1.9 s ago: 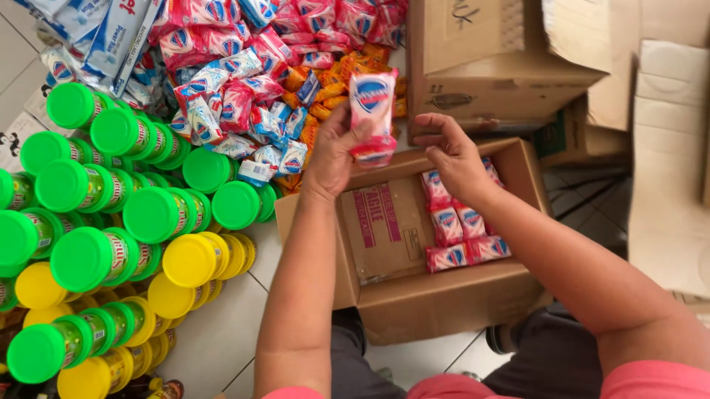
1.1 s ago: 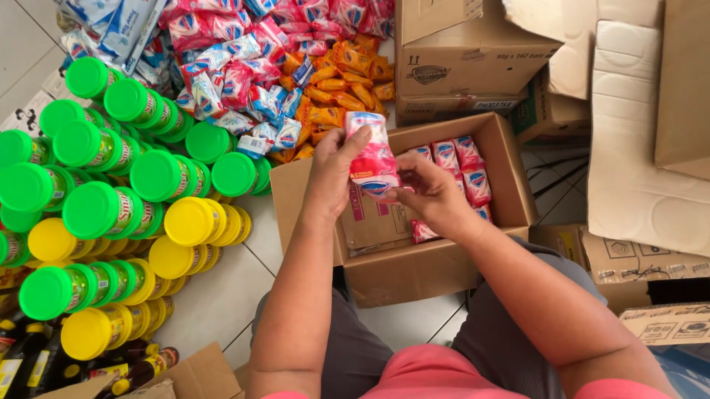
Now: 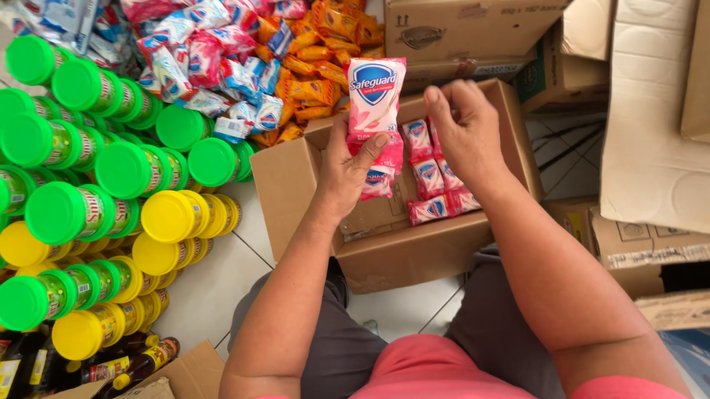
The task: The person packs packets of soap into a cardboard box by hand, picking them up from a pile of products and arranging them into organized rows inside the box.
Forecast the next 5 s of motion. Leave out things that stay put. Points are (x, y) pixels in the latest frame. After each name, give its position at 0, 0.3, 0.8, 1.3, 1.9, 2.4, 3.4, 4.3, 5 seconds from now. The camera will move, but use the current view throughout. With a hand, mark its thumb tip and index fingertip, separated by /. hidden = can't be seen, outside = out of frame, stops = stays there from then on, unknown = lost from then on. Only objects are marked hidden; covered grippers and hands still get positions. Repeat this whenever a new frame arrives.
pink Safeguard soap multipack: (375, 131) (355, 144) (381, 160) (381, 157) (361, 132) (373, 178) (375, 230) (355, 218) (355, 218)
left hand: (383, 137)/(370, 116) (362, 148)/(357, 118) (391, 161)/(382, 140) (387, 149)/(373, 123) (366, 127)/(352, 108) (372, 171)/(362, 158) (355, 221)/(359, 203) (356, 122)/(355, 126) (320, 116)/(315, 103)
right hand: (428, 92)/(433, 101) (412, 168)/(422, 223) (397, 167)/(398, 132) (395, 165)/(390, 129) (379, 196)/(385, 142) (403, 208)/(410, 179) (393, 234)/(386, 223) (370, 170)/(367, 168) (315, 21)/(318, 18)

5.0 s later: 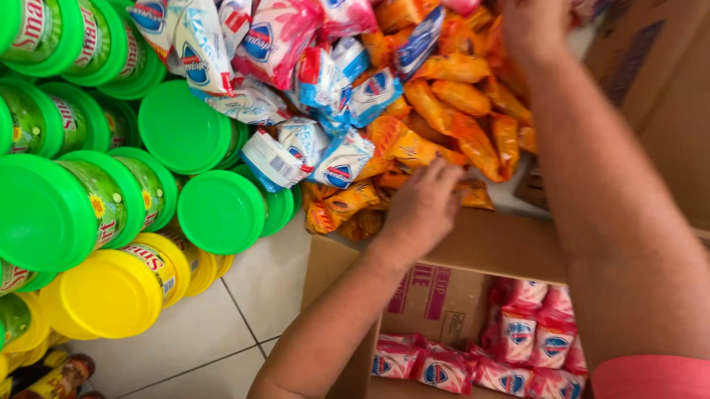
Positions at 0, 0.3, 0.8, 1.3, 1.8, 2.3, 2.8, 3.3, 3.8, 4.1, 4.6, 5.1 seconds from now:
pink Safeguard soap multipack: hidden hidden (475, 8) (485, 91) (483, 241) (408, 217) (402, 231) (406, 236) (399, 226) (404, 289) outside outside
pink Safeguard soap multipack: hidden hidden hidden hidden hidden hidden outside outside (637, 6) (643, 379) outside outside
left hand: (456, 198)/(461, 175) (451, 210)/(467, 181) (457, 26)/(479, 21) (485, 79)/(482, 64) (479, 273)/(486, 207) (407, 220)/(411, 182) (393, 235)/(397, 208) (400, 244)/(406, 222) (386, 252)/(388, 203) (404, 315)/(410, 251) outside outside

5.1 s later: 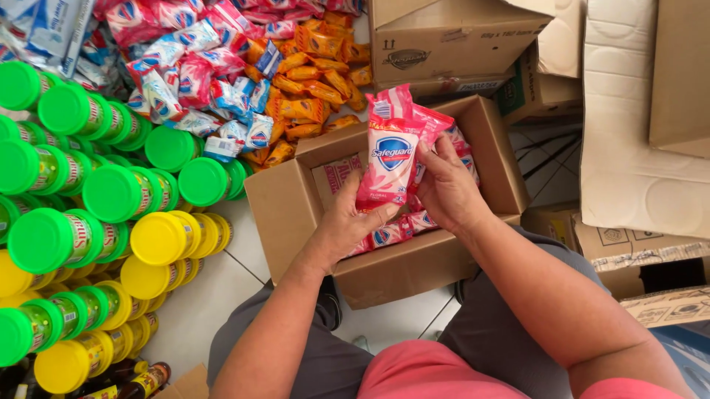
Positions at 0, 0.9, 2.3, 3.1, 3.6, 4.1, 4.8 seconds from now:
pink Safeguard soap multipack: (388, 153) (317, 157) (314, 167) (390, 209) (393, 191) (389, 185) (394, 189)
pink Safeguard soap multipack: (427, 144) (407, 143) (315, 151) (393, 203) (391, 191) (387, 184) (392, 188)
left hand: (390, 206)/(382, 177) (294, 158)/(311, 138) (280, 151)/(298, 135) (377, 182)/(386, 182) (383, 172)/(389, 172) (389, 169)/(361, 163) (380, 190)/(380, 193)
right hand: (424, 144)/(418, 126) (418, 142)/(411, 126) (366, 207)/(383, 176) (402, 234)/(404, 230) (405, 217)/(418, 204) (403, 221)/(402, 202) (412, 220)/(400, 208)

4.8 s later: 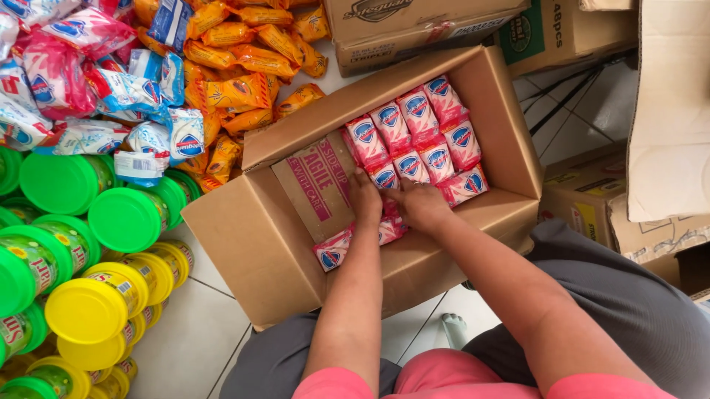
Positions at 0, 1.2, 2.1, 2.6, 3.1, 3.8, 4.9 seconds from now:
pink Safeguard soap multipack: (375, 162) (353, 156) stops
pink Safeguard soap multipack: hidden hidden hidden outside (201, 36) (168, 155) (290, 173)
left hand: (358, 168)/(359, 168) (266, 91)/(262, 94) (250, 115)/(247, 90) (245, 91)/(241, 86) (180, 83)/(218, 69) (100, 172)/(109, 113) (305, 223)/(285, 195)
right hand: (403, 203)/(387, 190) (313, 108)/(309, 93) unknown

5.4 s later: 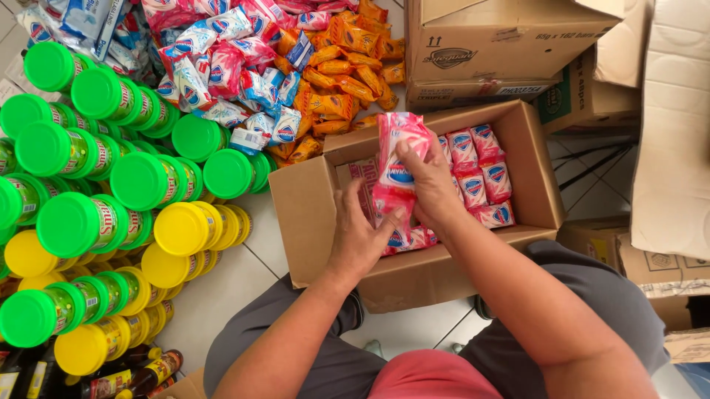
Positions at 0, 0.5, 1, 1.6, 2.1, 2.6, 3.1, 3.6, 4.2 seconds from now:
pink Safeguard soap multipack: (399, 168) (412, 191) (409, 211) (416, 191) (381, 185) (393, 179) (400, 203) (399, 203) (402, 194)
left hand: (401, 210)/(360, 174) (401, 194)/(402, 168) (392, 197)/(419, 179) (406, 192)/(391, 162) (321, 147)/(348, 139) (384, 142)/(361, 137) (395, 177)/(386, 174) (394, 182)/(380, 176) (392, 180)/(379, 174)
right hand: (404, 142)/(404, 127) (430, 201)/(427, 163) (460, 200)/(435, 175) (415, 199)/(408, 173) (419, 202)/(395, 180) (425, 221)/(421, 206) (422, 230)/(422, 221) (416, 226)/(419, 215) (415, 239)/(415, 214)

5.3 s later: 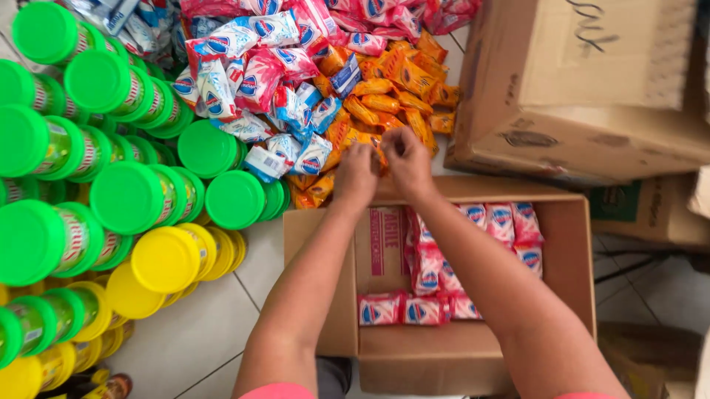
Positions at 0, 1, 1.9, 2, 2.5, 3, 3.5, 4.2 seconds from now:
pink Safeguard soap multipack: hidden (366, 46) (386, 139) (380, 144) (432, 245) (411, 237) (442, 263) (422, 284)
left hand: (377, 164)/(374, 159) (378, 92)/(355, 58) (412, 174)/(402, 142) (417, 183)/(409, 158) (472, 285)/(446, 221) (430, 273)/(366, 175) (457, 289)/(428, 212) (402, 243)/(420, 246)
right hand: (383, 144)/(386, 142) (375, 73)/(373, 51) (438, 199)/(434, 164) (463, 215)/(463, 175) (459, 284)/(453, 268) (444, 302)/(436, 288) (439, 283)/(425, 250) (445, 333)/(451, 305)

